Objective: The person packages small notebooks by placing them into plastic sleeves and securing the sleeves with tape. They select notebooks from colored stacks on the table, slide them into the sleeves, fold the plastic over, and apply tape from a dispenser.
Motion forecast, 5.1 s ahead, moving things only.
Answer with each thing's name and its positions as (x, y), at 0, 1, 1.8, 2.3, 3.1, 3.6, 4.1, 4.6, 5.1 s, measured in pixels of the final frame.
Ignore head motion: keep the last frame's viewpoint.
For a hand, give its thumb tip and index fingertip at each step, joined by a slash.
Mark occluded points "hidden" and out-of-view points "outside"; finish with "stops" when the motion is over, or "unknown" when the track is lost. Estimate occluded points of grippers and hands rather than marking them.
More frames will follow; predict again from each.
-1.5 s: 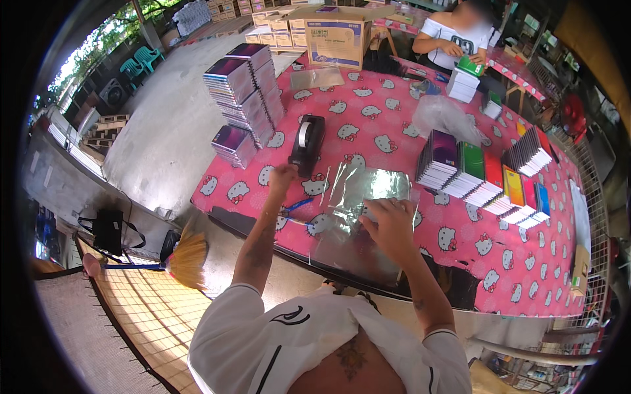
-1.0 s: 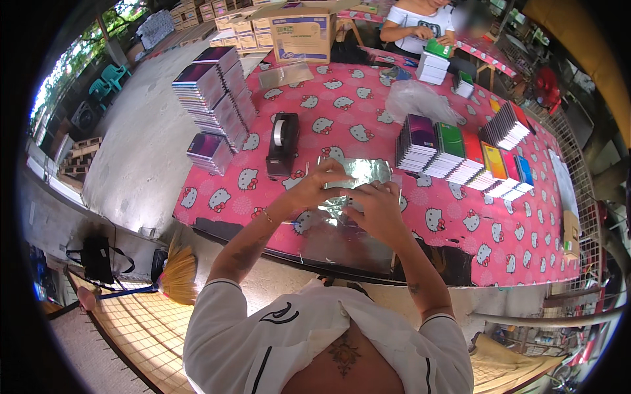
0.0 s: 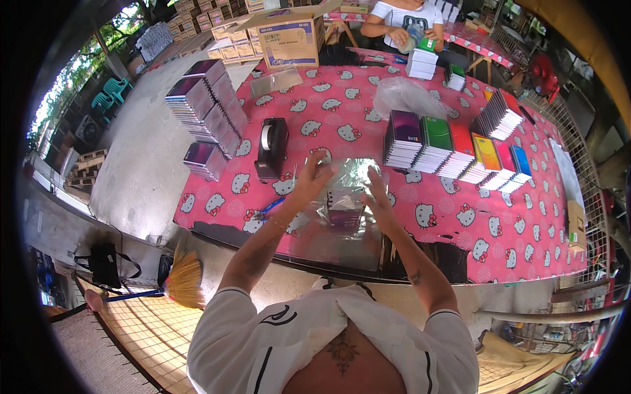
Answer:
plastic-wrapped notebook bundle: (345, 208) (345, 209) (345, 207) (347, 207) (349, 215) (357, 212) (348, 209) (344, 208) (354, 214)
left hand: (339, 177)/(331, 153) (346, 194)/(343, 188) (260, 158)/(261, 157) (335, 183)/(331, 177) (356, 211)/(352, 181) (347, 197)/(344, 182) (262, 166)/(262, 166) (331, 197)/(339, 185) (350, 198)/(356, 197)
right hand: (354, 201)/(353, 187) (350, 202)/(354, 186) (352, 195)/(356, 181) (355, 196)/(361, 181) (347, 232)/(339, 234) (367, 201)/(368, 186) (338, 211)/(344, 194) (336, 215)/(340, 198) (359, 233)/(361, 209)

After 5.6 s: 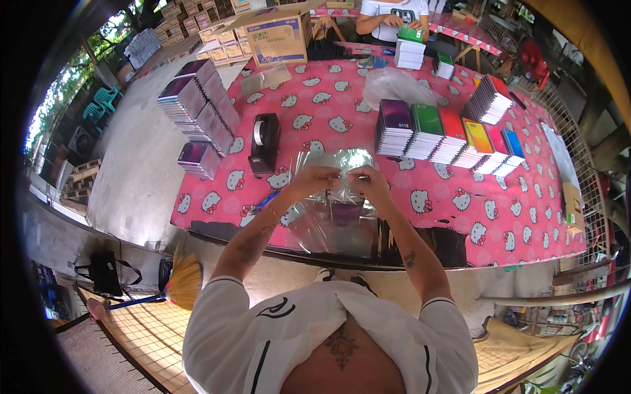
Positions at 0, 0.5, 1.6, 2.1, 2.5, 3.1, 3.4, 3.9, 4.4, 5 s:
plastic-wrapped notebook bundle: (345, 202) (345, 206) (346, 199) (347, 199) (348, 202) (346, 201) (268, 174) (197, 145) (207, 142) (207, 142)
left hand: (336, 185)/(339, 167) (342, 207)/(349, 193) (255, 152)/(247, 150) (247, 161)/(243, 165) (346, 185)/(343, 178) (323, 195)/(324, 183) (263, 189)/(258, 177) (184, 143)/(194, 156) (362, 135)/(347, 111) (508, 145)/(501, 140)
right hand: (349, 180)/(351, 165) (352, 206)/(350, 188) (351, 192)/(353, 179) (354, 192)/(353, 182) (350, 195)/(351, 186) (361, 196)/(366, 175) (363, 186)/(360, 148) (317, 257)/(309, 226) (499, 169)/(508, 154) (513, 165)/(513, 150)

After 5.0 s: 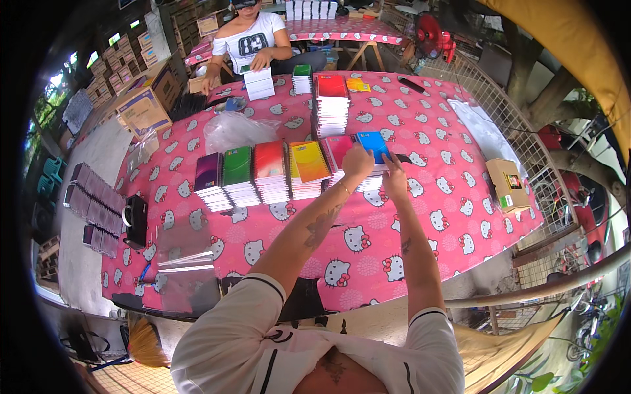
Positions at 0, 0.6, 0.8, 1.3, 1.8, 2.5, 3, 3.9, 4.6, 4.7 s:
blue notebook: (373, 147) (319, 256) (313, 255) (313, 255) (313, 255) hidden hidden hidden hidden hidden
red notebook: (269, 159) (269, 159) (272, 157) (324, 257) (325, 255) hidden hidden hidden hidden hidden
green notebook: (237, 164) (237, 164) (240, 163) (292, 264) (312, 262) hidden hidden hidden hidden hidden
yellow notebook: (310, 162) (310, 162) (310, 162) (310, 162) (304, 168) (331, 260) (331, 260) hidden hidden hidden
green notebook: hidden hidden hidden (237, 167) (234, 171) (289, 282) (289, 282) hidden hidden hidden
pink notebook: (339, 152) (339, 152) (339, 152) (339, 152) (339, 152) (340, 160) (332, 260) hidden hidden hidden
red notebook: hidden hidden hidden (270, 162) (270, 162) (269, 163) (312, 272) (322, 261) (323, 275) (323, 277)
purple notebook: (208, 171) (208, 171) (208, 171) (208, 171) (208, 171) (208, 171) (208, 171) (207, 166) (331, 252) (324, 253)
left hand: (370, 152)/(360, 148) (307, 257)/(292, 237) (251, 184)/(245, 163) (298, 234)/(284, 240) (240, 189)/(239, 167) (290, 186)/(286, 166) (326, 243)/(317, 239) (223, 177)/(221, 167) (335, 286)/(336, 271) (316, 260)/(309, 244)
right hand: (388, 173)/(383, 154) (325, 194)/(321, 173) (275, 190)/(269, 165) (339, 243)/(328, 237) (321, 193)/(310, 182) (355, 188)/(348, 174) (339, 245)/(338, 239) (330, 254)/(346, 242) (346, 246)/(351, 242) (332, 251)/(340, 243)

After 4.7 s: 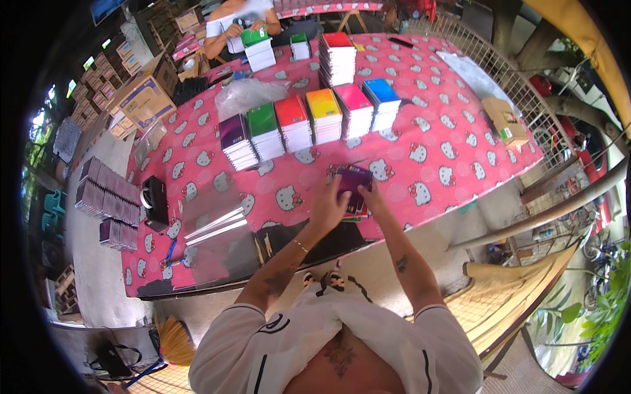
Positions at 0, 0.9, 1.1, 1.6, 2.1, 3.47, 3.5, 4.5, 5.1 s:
blue notebook: hidden hidden (324, 234) (312, 212) (303, 232) (305, 234) (306, 234) (302, 238) (257, 245)
purple notebook: (353, 184) (337, 228) (307, 214) hidden hidden hidden hidden hidden hidden
left hand: (348, 192)/(338, 178) (340, 254)/(341, 230) (318, 227)/(299, 206) (301, 208)/(301, 193) (308, 235)/(290, 200) (302, 232)/(283, 205) (300, 232)/(282, 206) (312, 236)/(294, 205) (333, 233)/(310, 187)
right hand: (358, 186)/(363, 180) (349, 208)/(351, 204) (339, 238)/(336, 216) (324, 207)/(328, 194) (313, 231)/(323, 191) (320, 224)/(321, 199) (323, 220)/(322, 198) (312, 234)/(319, 201) (314, 233)/(318, 206)

